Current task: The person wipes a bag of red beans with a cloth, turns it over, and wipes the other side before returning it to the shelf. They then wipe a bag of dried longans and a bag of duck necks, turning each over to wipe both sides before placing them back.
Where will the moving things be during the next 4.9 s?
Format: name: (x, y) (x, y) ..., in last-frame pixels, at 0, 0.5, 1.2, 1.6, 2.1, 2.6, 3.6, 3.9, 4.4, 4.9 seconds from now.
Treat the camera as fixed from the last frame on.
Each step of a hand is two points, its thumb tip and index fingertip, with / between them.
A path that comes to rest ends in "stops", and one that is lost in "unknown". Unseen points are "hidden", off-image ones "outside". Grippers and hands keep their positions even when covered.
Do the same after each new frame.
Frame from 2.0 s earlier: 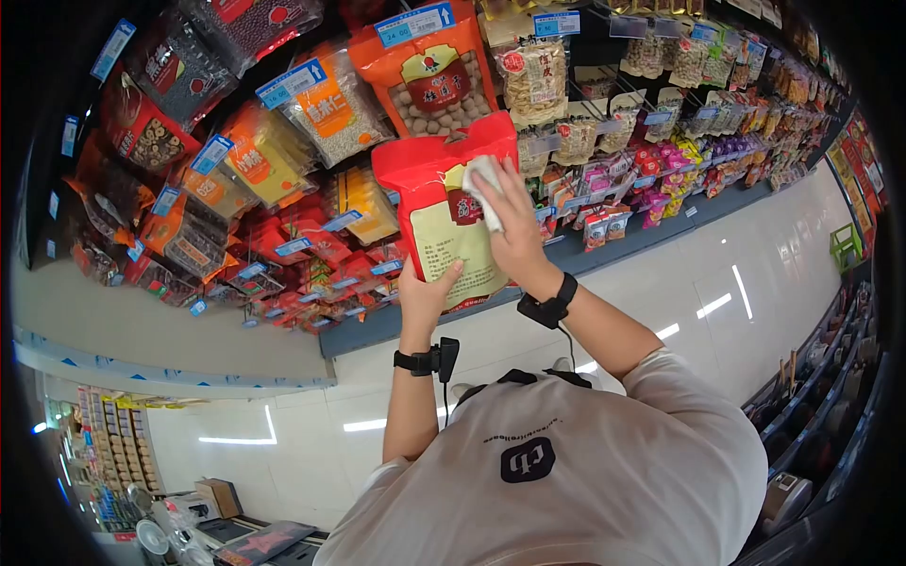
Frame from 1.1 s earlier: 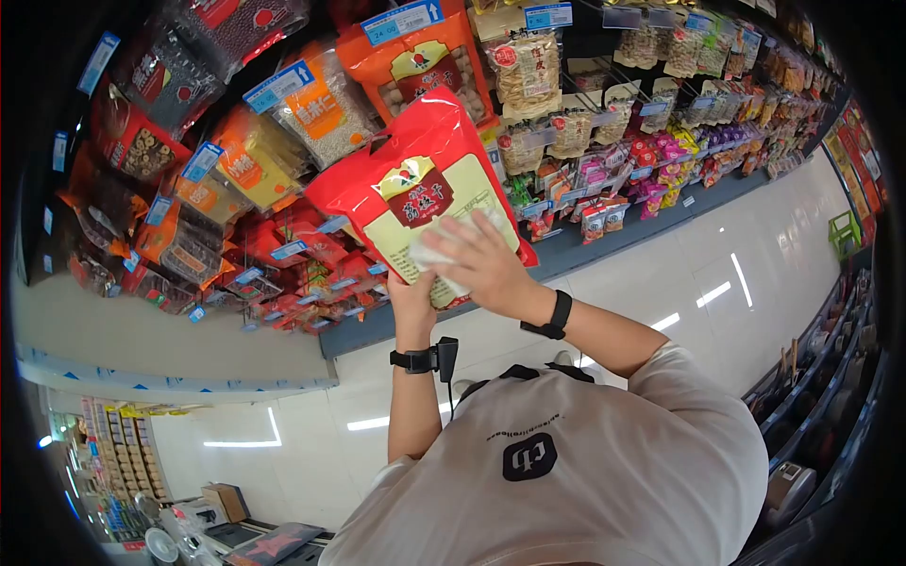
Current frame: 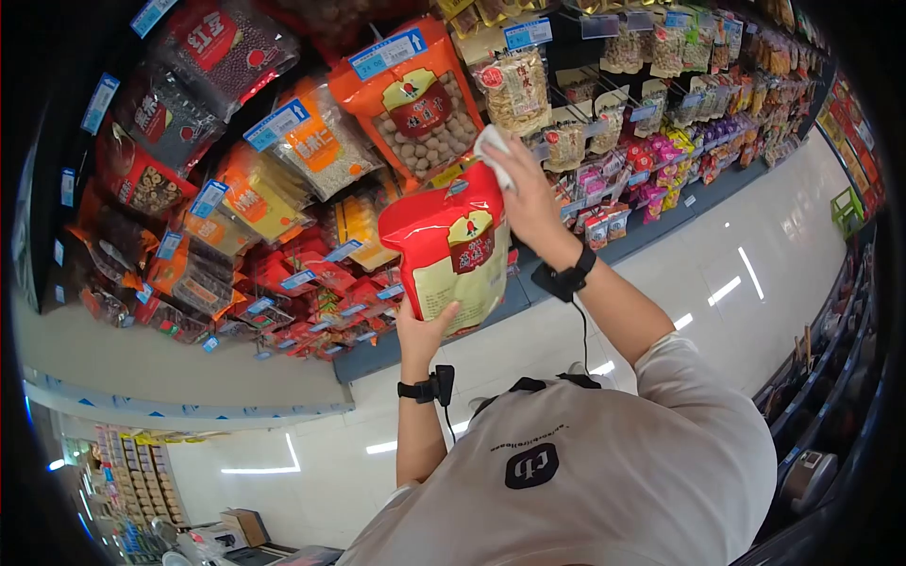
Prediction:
red bag of dried lychees/longans: (450, 252) (452, 252) (448, 202) (479, 193) (428, 134) (353, 10) outside outside outside outside
white cloth: (493, 149) (511, 162) (481, 264) (556, 213) (546, 103) outside outside outside outside outside
left hand: (454, 303)/(431, 284) (452, 310)/(424, 290) (467, 280)/(420, 259) (448, 282)/(391, 254) (420, 210)/(381, 182) (296, 72)/(280, 60) unknown
right hand: (507, 187)/(482, 154) (516, 190)/(509, 155) (440, 285)/(466, 218) (510, 224)/(510, 184) (515, 122)/(496, 88) outside outside outside outside outside

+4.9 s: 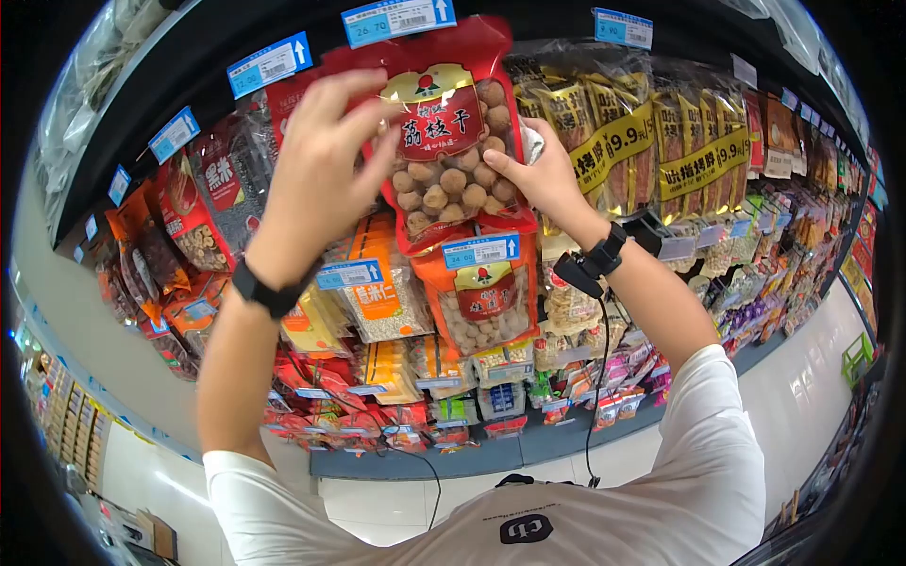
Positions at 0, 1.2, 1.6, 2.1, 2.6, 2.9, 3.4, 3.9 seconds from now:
white cloth: (531, 143) (590, 412) (654, 508) (659, 482) (665, 456) (710, 306) (665, 146) (662, 145)
left hand: (387, 133)/(393, 107) (470, 470)/(470, 469) (450, 555)/(445, 557) (504, 537)/(503, 539) (495, 513)/(496, 513) (538, 370)/(534, 358) (582, 147)/(511, 140) (609, 136)/(563, 126)
right hand: (488, 156)/(518, 125) (587, 424)/(601, 396) (644, 516)/(646, 507) (651, 499)/(657, 485) (657, 459)/(664, 455) (696, 321)/(702, 304) (658, 155)/(650, 141) (652, 155)/(650, 132)

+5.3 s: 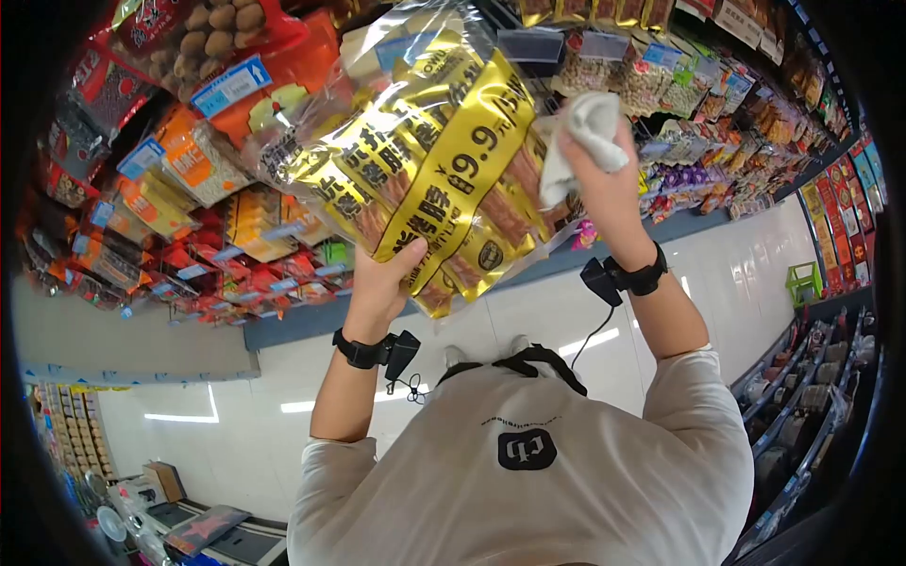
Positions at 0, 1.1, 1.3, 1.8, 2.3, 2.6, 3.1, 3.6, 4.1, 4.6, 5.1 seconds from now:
white cloth: (587, 139) (564, 312) (566, 249) (542, 308) (547, 263) (541, 286) (552, 275) (586, 199) (537, 240) (562, 250) (584, 269)
gold bag of duck necks: (432, 170) (479, 234) (461, 242) (469, 242) (459, 249) (478, 249) (473, 249) (482, 258) (473, 267) (455, 246) (451, 222)
left hand: (427, 243)/(410, 205) (525, 325)/(504, 290) (520, 325)/(501, 287) (511, 333)/(493, 294) (512, 347)/(495, 304) (520, 350)/(505, 306) (519, 348)/(506, 305) (514, 347)/(500, 307) (519, 349)/(507, 312) (500, 331)/(483, 292) (494, 316)/(478, 276)
right hand: (561, 140)/(578, 112) (576, 303)/(568, 272) (576, 263)/(573, 228) (550, 300)/(539, 259) (555, 280)/(546, 241) (551, 287)/(545, 243) (556, 290)/(545, 236) (590, 216)/(591, 178) (552, 252)/(541, 218) (565, 275)/(561, 246) (582, 287)/(579, 263)

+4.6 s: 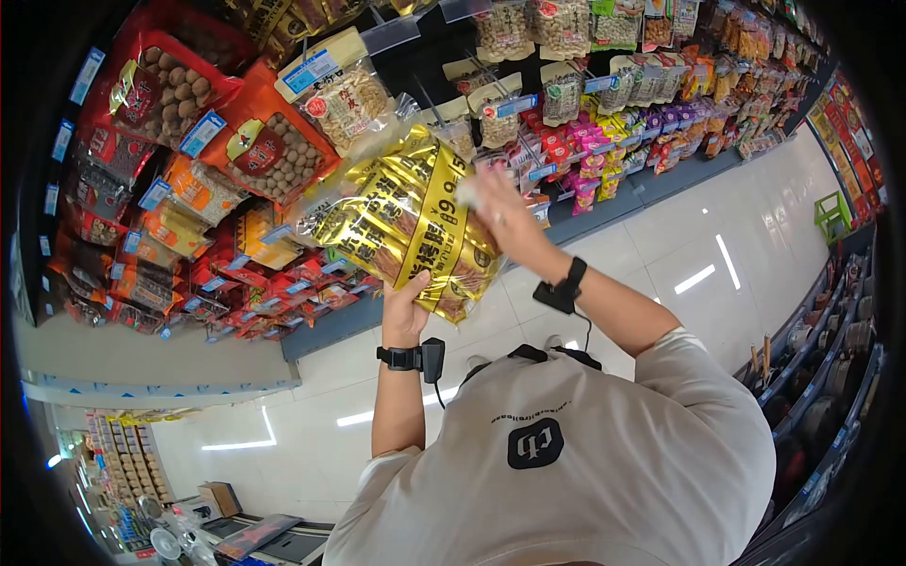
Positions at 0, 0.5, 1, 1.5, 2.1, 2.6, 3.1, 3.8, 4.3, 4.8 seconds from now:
white cloth: (471, 190) (497, 202) (475, 233) (424, 222) (432, 157) (432, 142) (538, 190) (541, 159) (506, 174) (507, 186)
gold bag of duck necks: (403, 215) (394, 195) (395, 200) (406, 201) (427, 218) (436, 223) (392, 201) (453, 208) (486, 232) (438, 218)
left hand: (427, 274)/(412, 243) (414, 259)/(400, 229) (416, 249)/(405, 225) (436, 263)/(422, 231) (451, 276)/(439, 241) (458, 285)/(445, 250) (408, 273)/(398, 244) (465, 284)/(468, 277) (476, 263)/(448, 224) (421, 248)/(422, 233)
right hand: (481, 212)/(469, 186) (503, 221)/(487, 196) (488, 235)/(464, 215) (443, 217)/(421, 192) (444, 176)/(425, 156) (448, 153)/(431, 125) (543, 172)/(530, 164) (512, 184)/(530, 142) (500, 214)/(492, 168) (493, 205)/(507, 176)

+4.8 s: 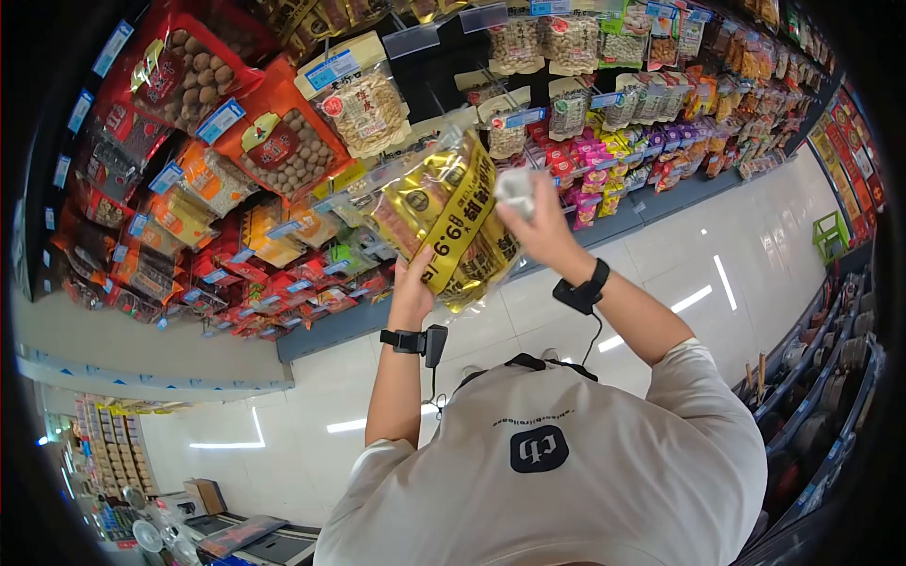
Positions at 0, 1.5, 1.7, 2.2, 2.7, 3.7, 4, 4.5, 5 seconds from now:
white cloth: (515, 190) (524, 190) (519, 194) (504, 187) (494, 179) (491, 152) (485, 174) (494, 139) (482, 162)
gold bag of duck necks: (446, 219) (445, 204) (446, 208) (443, 211) (453, 226) (464, 236) (458, 232) (464, 235) (460, 252)
left hand: (429, 247)/(430, 234) (441, 243)/(434, 225) (440, 241)/(430, 225) (432, 248)/(433, 229) (444, 268)/(439, 241) (458, 276)/(451, 246) (456, 265)/(445, 238) (463, 272)/(452, 243) (468, 286)/(457, 255)
right hand: (501, 206)/(515, 180) (503, 215)/(512, 181) (498, 221)/(512, 183) (493, 212)/(485, 174) (485, 207)/(477, 165) (481, 174)/(473, 148) (486, 182)/(481, 147) (482, 155)/(486, 125) (479, 177)/(478, 145)

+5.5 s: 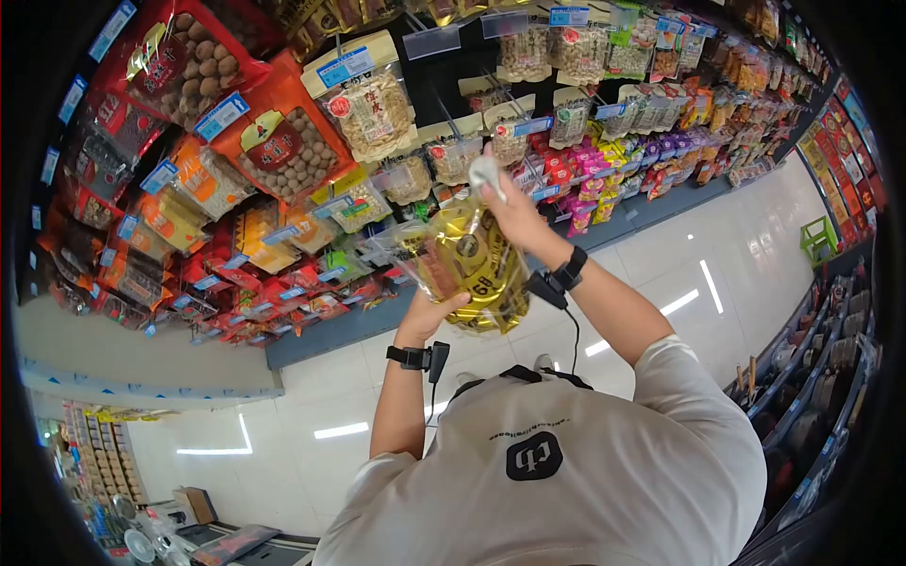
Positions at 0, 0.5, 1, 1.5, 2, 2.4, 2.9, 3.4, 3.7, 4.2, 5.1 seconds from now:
white cloth: (486, 174) (463, 201) (487, 232) (551, 186) (569, 194) (564, 210) (440, 277) (448, 254) (433, 263) (452, 201) (473, 156)
gold bag of duck necks: (460, 262) (429, 260) (447, 186) (470, 216) (457, 210) (440, 218) (429, 209) (408, 215) (422, 220) (455, 225) (485, 235)
left hand: (465, 295)/(455, 263) (439, 291)/(432, 259) (432, 253)/(421, 225) (422, 240)/(430, 227) (396, 238)/(422, 226) (419, 253)/(426, 238) (418, 237)/(432, 222) (394, 239)/(411, 222) (403, 242)/(422, 227) (435, 236)/(445, 221) (455, 251)/(466, 243)
right hand: (479, 192)/(479, 157) (458, 220)/(457, 187) (503, 178)/(464, 181) (540, 186)/(531, 174) (551, 205)/(542, 180) (555, 209)/(546, 191) (455, 279)/(427, 258) (460, 270)/(437, 242) (447, 266)/(427, 240) (454, 227)/(438, 200) (470, 171)/(462, 138)

